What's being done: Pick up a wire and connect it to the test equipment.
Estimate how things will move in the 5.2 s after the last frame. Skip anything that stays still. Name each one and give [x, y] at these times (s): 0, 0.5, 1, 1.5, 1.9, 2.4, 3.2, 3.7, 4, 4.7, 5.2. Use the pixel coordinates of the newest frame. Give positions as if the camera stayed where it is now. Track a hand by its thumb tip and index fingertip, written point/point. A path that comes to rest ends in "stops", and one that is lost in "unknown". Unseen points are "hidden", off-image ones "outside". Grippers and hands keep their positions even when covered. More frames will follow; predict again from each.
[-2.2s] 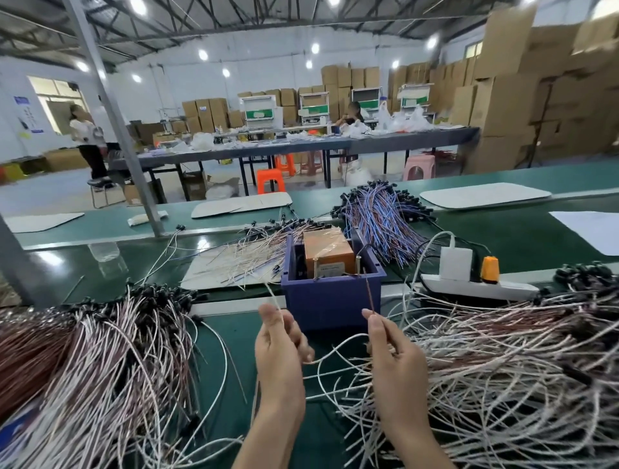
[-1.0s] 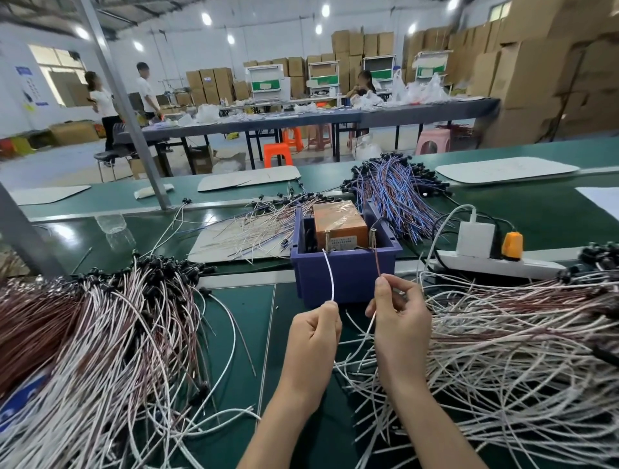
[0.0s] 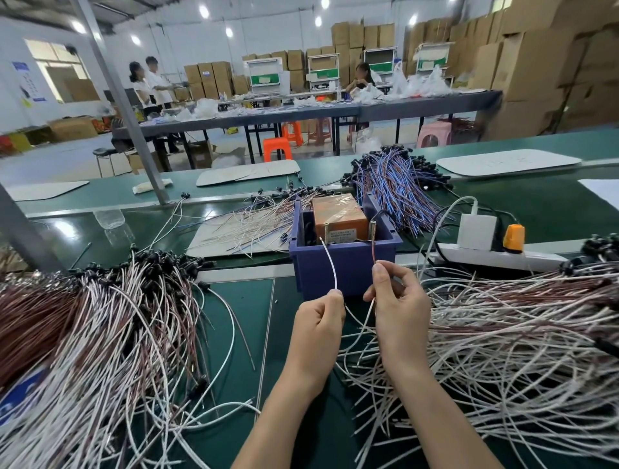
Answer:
white and brown wire with bulb socket: [369, 311] [371, 314] [370, 314] [391, 301] outside hidden hidden hidden hidden hidden hidden
white and brown wire with bulb socket: hidden hidden hidden hidden hidden hidden [268, 272] [348, 308] [382, 294] [406, 282] [386, 272]
left hand: [338, 289]/[328, 326] [344, 291]/[331, 330] [343, 293]/[336, 334] [274, 285]/[292, 305] [291, 288]/[300, 296] [286, 288]/[289, 283] [267, 275]/[266, 290] [351, 263]/[342, 248] [324, 302]/[361, 316] [298, 284]/[305, 310] [332, 311]/[342, 335]
right hand: [380, 264]/[375, 265] [380, 263]/[375, 265] [379, 263]/[373, 267] [456, 253]/[442, 250] outside [388, 300]/[387, 273] [380, 324]/[384, 287] [378, 325]/[362, 302] [395, 306]/[378, 300] [414, 295]/[398, 282] [392, 284]/[380, 274]

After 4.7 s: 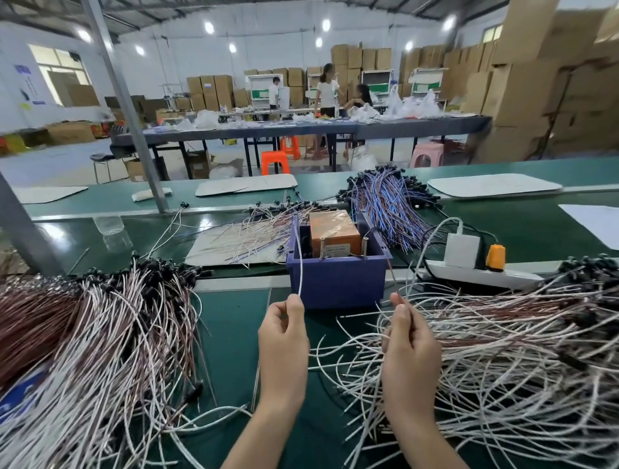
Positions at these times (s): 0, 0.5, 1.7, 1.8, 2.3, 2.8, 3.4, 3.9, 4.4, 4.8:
white and brown wire with bulb socket: [395, 295] [377, 286] [368, 290] [368, 290] [369, 290] [370, 290] [369, 290] [376, 307] [506, 299] hidden
left hand: [294, 295]/[300, 319] [325, 321]/[334, 343] [331, 319]/[335, 339] [332, 318]/[334, 339] [337, 317]/[341, 339] [337, 315]/[342, 337] [336, 315]/[343, 337] [260, 299]/[270, 319] [284, 302]/[302, 307] [302, 309]/[305, 297]
right hand: [401, 307]/[387, 295] [381, 297]/[370, 287] [375, 302]/[361, 294] [377, 302]/[361, 294] [376, 302]/[362, 292] [377, 303]/[364, 293] [375, 303]/[361, 293] [384, 314]/[355, 310] [512, 271]/[523, 291] [393, 332]/[386, 316]

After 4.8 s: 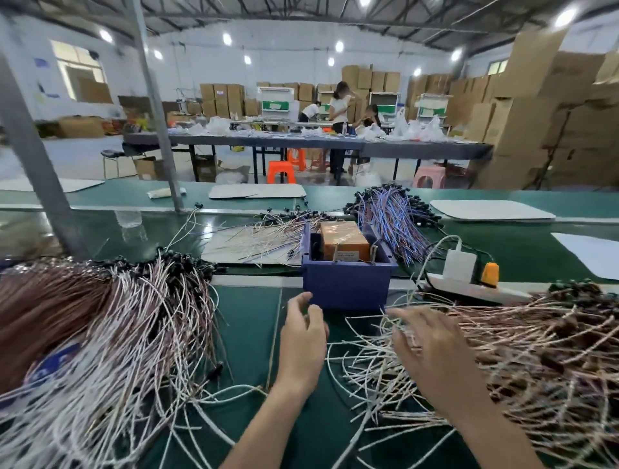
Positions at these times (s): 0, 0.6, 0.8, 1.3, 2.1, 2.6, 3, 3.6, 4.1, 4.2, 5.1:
white and brown wire with bulb socket: hidden hidden hidden [243, 204] [358, 312] [354, 304] [349, 344] [356, 308] [337, 306] [341, 306] [351, 309]
left hand: [314, 305]/[318, 294] [149, 286]/[139, 303] [154, 289]/[144, 301] [251, 204]/[253, 202] [346, 302]/[351, 300] [304, 276]/[317, 271] [304, 286]/[314, 280] [364, 316]/[354, 285] [337, 309]/[342, 298] [342, 311]/[346, 300] [351, 314]/[360, 304]
right hand: [396, 328]/[389, 316] [379, 355]/[372, 339] [379, 354]/[371, 338] [376, 332]/[368, 305] [357, 309]/[351, 294] [362, 314]/[355, 310] [394, 301]/[389, 295] [385, 280]/[382, 280] [390, 287]/[386, 277] [388, 287]/[384, 276] [383, 287]/[379, 275]

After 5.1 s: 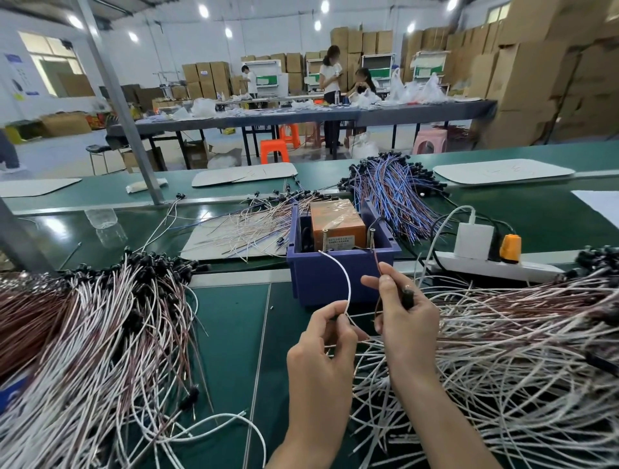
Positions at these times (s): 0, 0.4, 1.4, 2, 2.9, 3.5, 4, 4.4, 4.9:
white and brown wire with bulb socket: [348, 309] [347, 307] [310, 294] [333, 304] [340, 305] [378, 309] [573, 286] hidden hidden
left hand: [347, 318]/[357, 307] [347, 318]/[353, 303] [309, 302]/[313, 292] [331, 317]/[335, 309] [338, 320]/[343, 313] [298, 311]/[305, 306] [312, 316]/[313, 306] [271, 286]/[275, 284] [118, 301]/[127, 295]
right hand: [386, 278]/[380, 264] [384, 275]/[378, 262] [383, 274]/[376, 260] [381, 274]/[375, 260] [379, 272]/[363, 272] [416, 271]/[393, 265] outside [468, 290]/[454, 264] [375, 370]/[363, 343]

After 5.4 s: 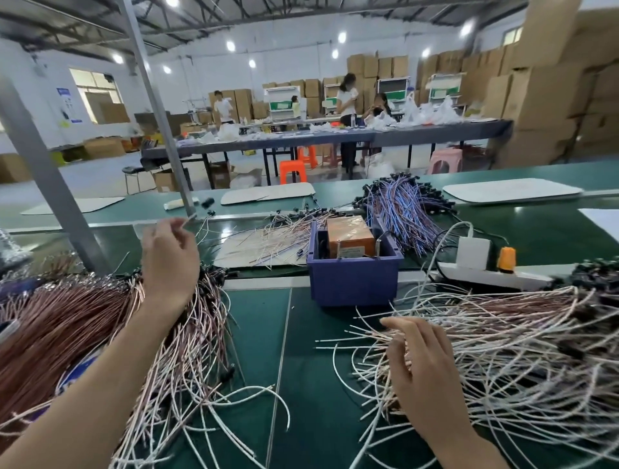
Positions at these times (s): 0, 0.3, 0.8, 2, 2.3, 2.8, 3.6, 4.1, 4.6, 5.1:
white and brown wire with bulb socket: [174, 237] [370, 284] [395, 339] [336, 331] [340, 348] [317, 362] [343, 396] [354, 406] stops
left hand: [187, 231]/[184, 224] [366, 293]/[373, 278] [381, 341]/[389, 326] [291, 305]/[287, 294] [280, 285]/[278, 296] [305, 341]/[318, 324] [313, 303]/[324, 297] [335, 294]/[331, 274] [341, 298]/[340, 281] [339, 296]/[341, 279]
right hand: [390, 339]/[380, 321] [396, 258]/[381, 251] [451, 280]/[440, 300] [336, 333]/[325, 337] [363, 312]/[349, 311] [313, 386]/[319, 373] [393, 300]/[388, 301] [393, 269]/[389, 273] [384, 268]/[380, 270] [383, 273]/[379, 274]

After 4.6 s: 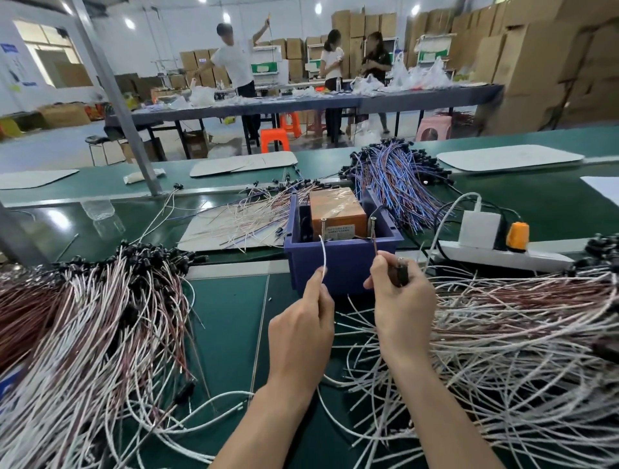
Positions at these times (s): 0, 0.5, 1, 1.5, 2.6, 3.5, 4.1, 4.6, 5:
left hand: [326, 291]/[326, 270] [325, 289]/[327, 268] [325, 288]/[327, 268] [324, 287]/[324, 265] [326, 286]/[326, 265] [325, 285]/[326, 269] [325, 285]/[327, 269] [321, 285]/[313, 247] [315, 274]/[319, 249]
right hand: [380, 254]/[375, 256] [379, 259]/[373, 261] [378, 261]/[373, 262] [381, 260]/[373, 263] [380, 262]/[372, 262] [379, 260]/[373, 264] [379, 262]/[371, 262] [379, 263]/[371, 253] [374, 256]/[372, 238]

